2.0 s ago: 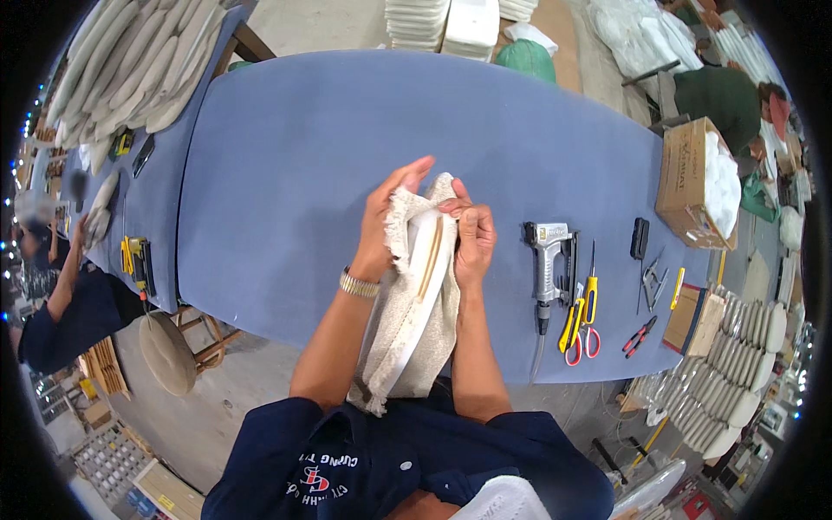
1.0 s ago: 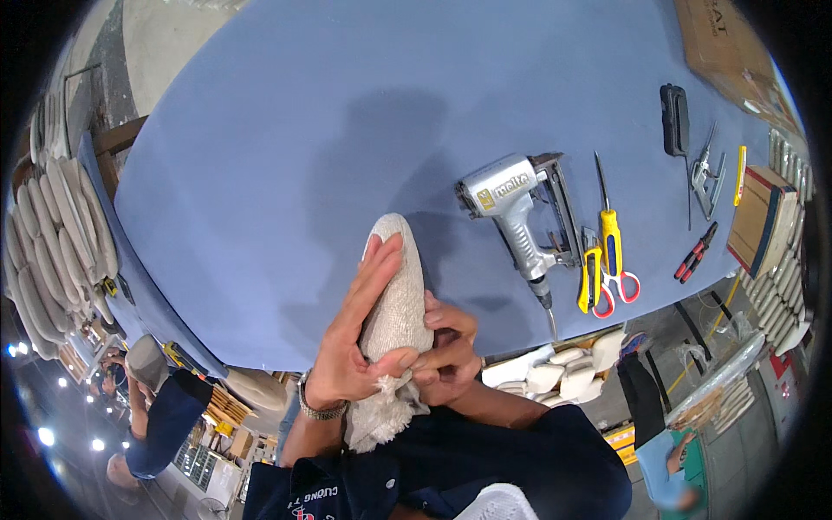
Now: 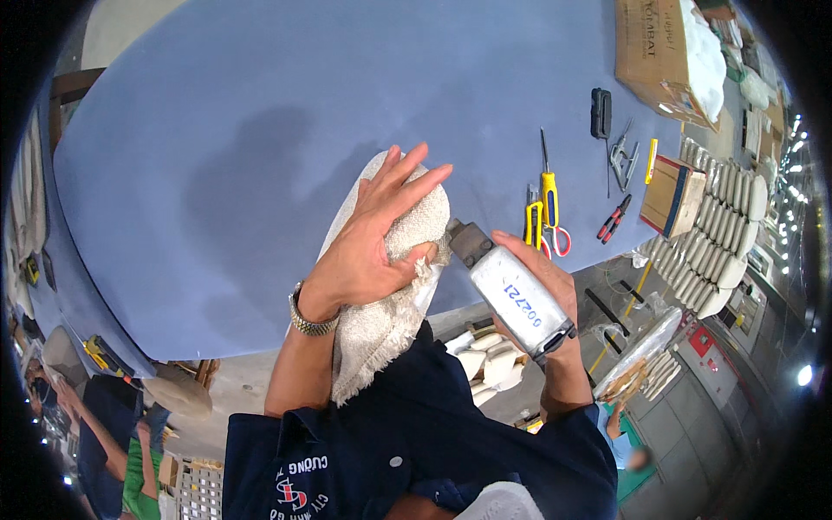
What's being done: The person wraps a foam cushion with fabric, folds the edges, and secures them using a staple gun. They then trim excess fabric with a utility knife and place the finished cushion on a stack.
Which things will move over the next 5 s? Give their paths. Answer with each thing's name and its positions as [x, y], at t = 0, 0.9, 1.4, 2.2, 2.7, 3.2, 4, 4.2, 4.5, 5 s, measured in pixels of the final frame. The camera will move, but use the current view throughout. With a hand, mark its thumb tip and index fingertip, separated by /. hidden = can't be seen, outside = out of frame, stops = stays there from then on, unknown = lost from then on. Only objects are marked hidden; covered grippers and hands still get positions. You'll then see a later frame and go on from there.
beige fabric-covered foam cushion: [385, 286] [375, 271] [388, 265] [404, 275] [401, 274] [301, 278] [297, 451] [275, 474] [245, 475] [189, 441]
silver pneumatic staple gun: [516, 292] [479, 277] [466, 290] [508, 282] [498, 258] [464, 229] [458, 236] stops
left hand: [444, 259]/[442, 174] [422, 213]/[446, 157] [474, 154]/[449, 193] [495, 157]/[464, 197] [486, 148]/[462, 187] [330, 166]/[291, 153] [319, 478]/[245, 477] [291, 484]/[214, 460] [255, 479]/[188, 460] [208, 468]/[143, 442]
right hand: [487, 309]/[494, 233] [460, 318]/[458, 207] [466, 291]/[452, 224] [485, 302]/[485, 211] [485, 286]/[487, 208] [450, 248]/[473, 208] [324, 487]/[210, 375] outside/[198, 491] [195, 516]/[184, 467] unknown

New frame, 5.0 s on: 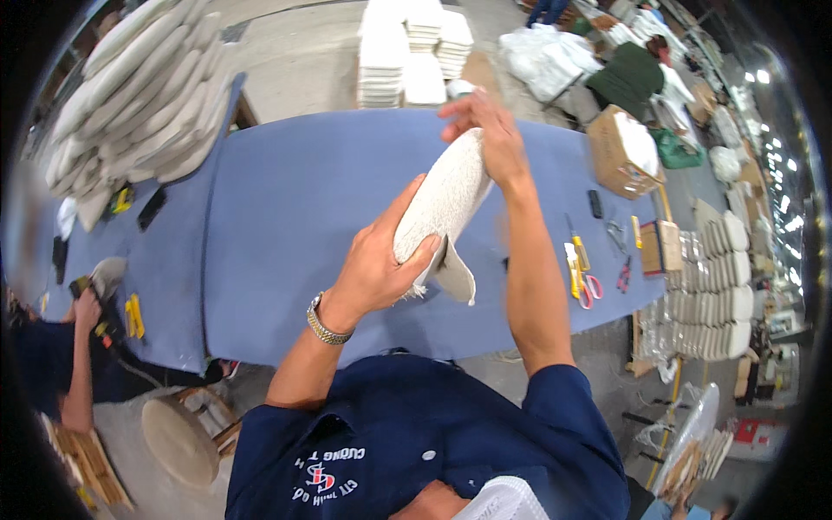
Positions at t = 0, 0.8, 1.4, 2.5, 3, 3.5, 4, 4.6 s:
beige fabric-covered foam cushion: [442, 208] [345, 320] [402, 258] [375, 263] [471, 283] [503, 291] [506, 284] [510, 275]
left hand: [434, 241]/[417, 182] [298, 375]/[274, 330] [357, 299]/[329, 254] [344, 227]/[363, 210] [495, 210]/[488, 196] [527, 219]/[529, 211] [519, 210]/[516, 214] [512, 204]/[514, 202]
right hand: [474, 94]/[445, 125] [443, 233]/[423, 242] [349, 187]/[371, 186] [403, 227]/[410, 196] [511, 217]/[500, 214] [541, 218]/[524, 222] [527, 219]/[521, 228] [512, 246]/[514, 237]

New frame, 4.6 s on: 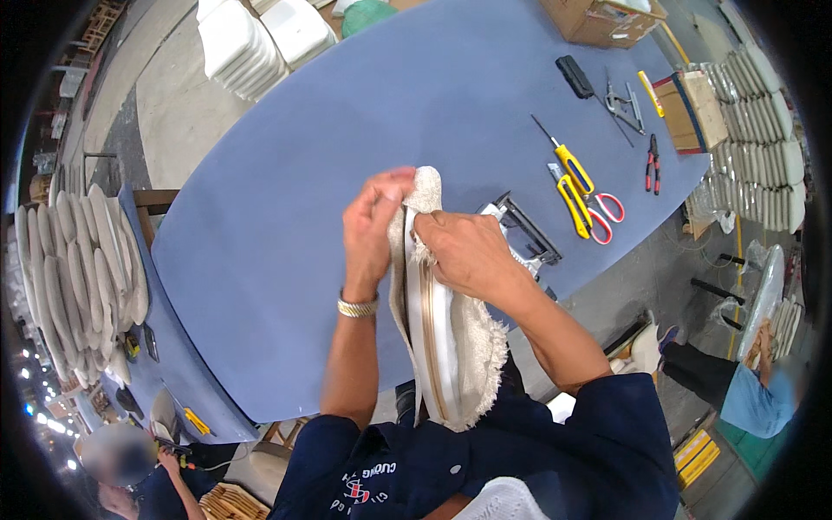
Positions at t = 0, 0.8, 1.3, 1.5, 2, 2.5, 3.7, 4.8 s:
beige fabric-covered foam cushion: [439, 305] [423, 291] [430, 285] [428, 284] [427, 279] [436, 286] [355, 300] [275, 365]
silver pneumatic staple gun: [519, 234] [502, 234] [519, 225] [509, 234] [497, 220] [513, 213] [478, 247] [483, 272]
left hand: [405, 187]/[410, 177] [429, 212]/[431, 163] [436, 212]/[432, 159] [436, 215]/[433, 159] [439, 222]/[439, 155] [450, 140]/[471, 168] [367, 175]/[356, 167] [292, 405]/[225, 352]
right hand: [435, 248]/[432, 234] [499, 261]/[512, 216] [504, 249]/[485, 187] [492, 256]/[474, 192] [481, 244]/[456, 177] [498, 237]/[471, 179] [467, 268]/[469, 236] [168, 196]/[223, 218]

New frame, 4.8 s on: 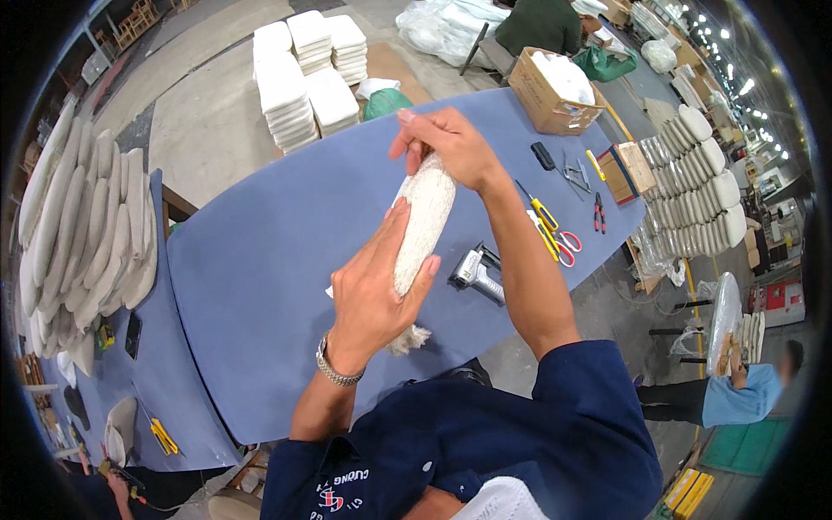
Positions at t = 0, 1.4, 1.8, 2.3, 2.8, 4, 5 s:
beige fabric-covered foam cushion: [415, 240] [401, 343] [400, 338] [422, 342] [425, 323] [423, 301] [417, 304]
left hand: [431, 260]/[403, 207] [364, 330]/[356, 329] [372, 326]/[360, 324] [404, 271]/[398, 279] [404, 270]/[399, 278] [401, 274]/[399, 281] [387, 328]/[389, 330]
right hand: [400, 118]/[394, 156] [445, 248]/[433, 257] [449, 246]/[428, 270] [436, 263]/[432, 277] [413, 353]/[409, 342] [409, 296]/[415, 291] [407, 379]/[408, 370]

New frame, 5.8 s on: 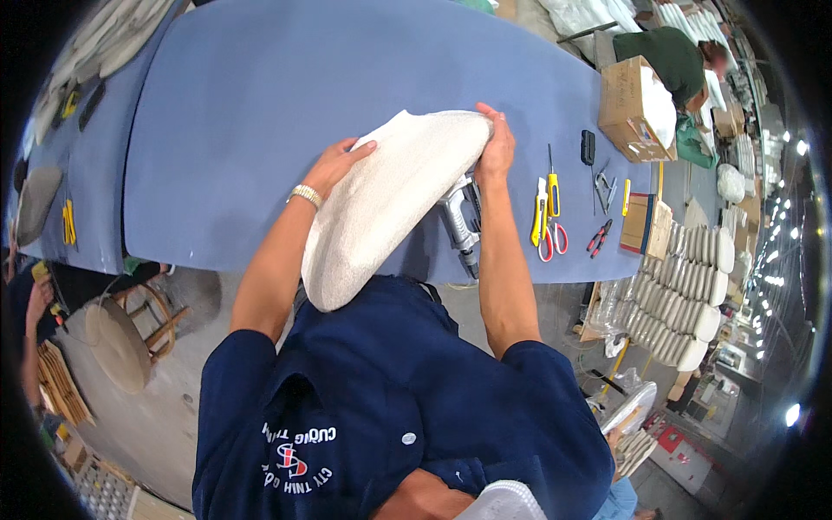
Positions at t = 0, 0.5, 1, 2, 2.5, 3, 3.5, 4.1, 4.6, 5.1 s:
beige fabric-covered foam cushion: [390, 198] [384, 188] [379, 179] [387, 110] [414, 98] [356, 114] [350, 114] [284, 142] [290, 144] [280, 153]
left hand: [375, 143]/[363, 147] [414, 111]/[408, 100] [407, 105]/[408, 100] [292, 179]/[248, 162] [347, 186]/[320, 140] [291, 139]/[284, 133] [270, 151]/[290, 148] [252, 236]/[249, 222] [273, 238]/[242, 226] [279, 240]/[245, 228]
right hand: [494, 114]/[474, 106] [474, 105]/[443, 104] [413, 130]/[434, 99] [331, 151]/[293, 109] [332, 140]/[342, 101] [433, 120]/[436, 108] [391, 168]/[387, 148] [264, 206]/[266, 195] [292, 233]/[291, 224] [261, 234]/[273, 216]

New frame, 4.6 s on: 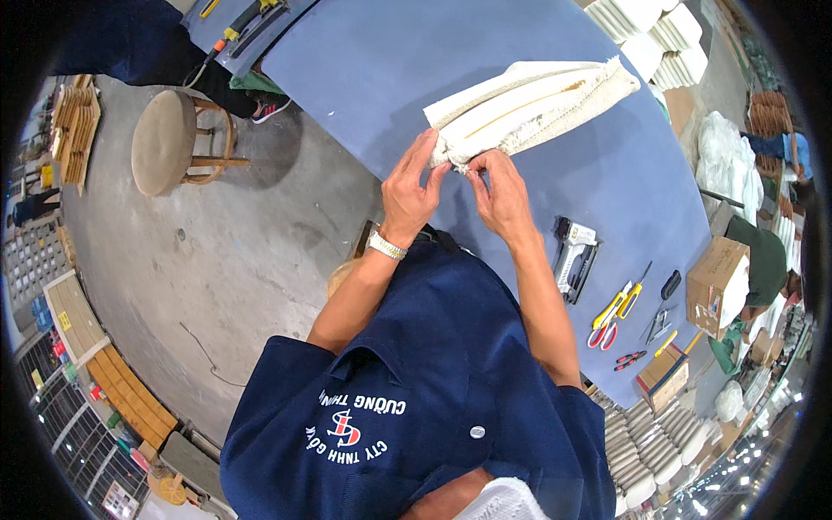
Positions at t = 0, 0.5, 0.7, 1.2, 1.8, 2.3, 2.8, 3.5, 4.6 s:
beige fabric-covered foam cushion: [530, 110] [523, 110] [516, 105] [513, 85] [501, 94] [513, 102] [525, 118] [521, 123] [517, 110]
silver pneumatic staple gun: [573, 256] [573, 256] [573, 256] [573, 256] [573, 256] [573, 256] [573, 249] [490, 199] [453, 183]
left hand: [447, 163]/[433, 131] [447, 169]/[434, 134] [448, 165]/[434, 131] [431, 148]/[432, 112] [438, 158]/[418, 125] [449, 156]/[426, 127] [458, 165]/[436, 128] [454, 180]/[441, 131] [428, 173]/[437, 119]
right hand: [470, 173]/[477, 165] [445, 151]/[468, 147] [454, 142]/[470, 151] [444, 125]/[448, 135] [450, 144]/[459, 159] [448, 161]/[454, 167] [563, 256]/[592, 243] [482, 223]/[491, 172] [446, 206]/[459, 156]

